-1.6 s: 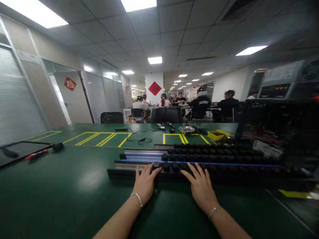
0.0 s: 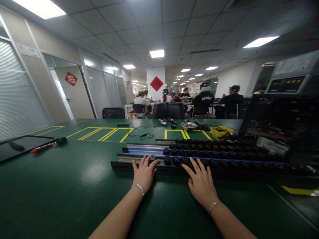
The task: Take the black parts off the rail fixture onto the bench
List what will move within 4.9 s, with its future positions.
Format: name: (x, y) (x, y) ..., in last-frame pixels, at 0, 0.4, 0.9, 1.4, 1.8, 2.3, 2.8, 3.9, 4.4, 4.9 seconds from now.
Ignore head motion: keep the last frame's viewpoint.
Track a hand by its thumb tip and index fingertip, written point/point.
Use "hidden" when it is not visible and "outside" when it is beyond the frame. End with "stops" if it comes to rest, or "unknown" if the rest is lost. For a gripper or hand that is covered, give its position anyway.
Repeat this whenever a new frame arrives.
small black plastic part: (153, 159) (149, 159) (149, 158) (145, 159) (141, 158) (138, 157) (133, 157) (127, 156) (123, 156) (121, 156)
left hand: (154, 168)/(158, 161) (154, 168)/(155, 160) (155, 168)/(154, 159) (151, 164)/(150, 159) (148, 163)/(147, 159) (145, 162)/(143, 159) (141, 160)/(139, 159) (134, 158)/(133, 158) (130, 158)/(129, 159) (128, 157)/(126, 160)

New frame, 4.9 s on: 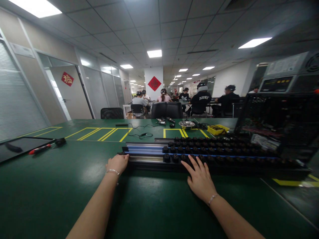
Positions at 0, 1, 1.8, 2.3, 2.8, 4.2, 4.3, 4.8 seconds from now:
small black plastic part: (122, 155) (118, 155) (111, 155) (101, 158) (86, 163) stops
small black plastic part: (166, 159) (166, 159) (166, 159) (166, 159) (166, 159) (164, 159) (163, 158) (160, 158)
left hand: (128, 155)/(126, 159) (122, 155)/(121, 161) (114, 154)/(116, 157) unknown

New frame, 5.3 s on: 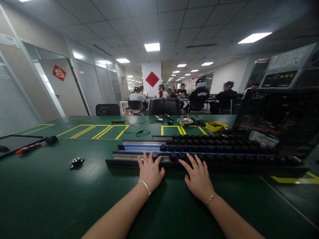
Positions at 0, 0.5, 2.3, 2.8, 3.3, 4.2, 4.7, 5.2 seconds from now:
small black plastic part: (156, 156) (152, 156) (139, 155) (135, 154) (133, 154) (129, 154) (126, 154) hidden
left hand: (163, 169)/(161, 157) (160, 166)/(158, 156) (147, 164)/(144, 155) (142, 165)/(140, 155) (142, 162)/(138, 155) (134, 157)/(134, 154) (130, 156)/(131, 154) unknown

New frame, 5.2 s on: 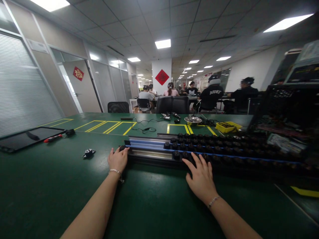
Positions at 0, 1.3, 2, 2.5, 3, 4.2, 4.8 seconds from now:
small black plastic part: hidden (113, 147) (100, 151) (91, 153) stops
small black plastic part: (176, 156) (176, 156) (176, 156) (176, 156) (176, 156) (173, 155) (170, 156)

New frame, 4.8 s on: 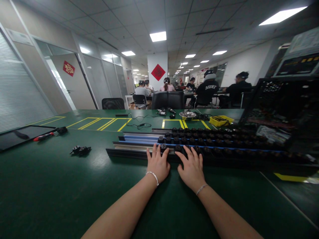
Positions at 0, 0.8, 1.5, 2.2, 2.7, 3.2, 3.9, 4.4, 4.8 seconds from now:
small black plastic part: (163, 149) (159, 148) (156, 148) (152, 147) stops
left hand: (168, 163)/(168, 149) (164, 161)/(163, 148) (161, 159)/(161, 148) (158, 154)/(156, 147) stops

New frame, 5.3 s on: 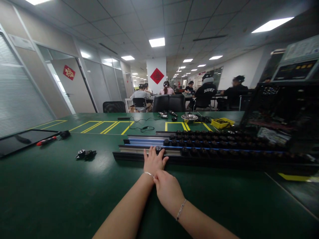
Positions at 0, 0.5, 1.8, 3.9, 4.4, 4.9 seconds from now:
small black plastic part: (159, 149) (157, 148) (130, 148) hidden hidden hidden
left hand: (167, 157)/(164, 150) (163, 153)/(163, 150) (134, 148)/(135, 149) unknown
right hand: (158, 180)/(154, 181) (171, 165)/(167, 164) (178, 163)/(177, 150) (178, 164)/(177, 155) stops

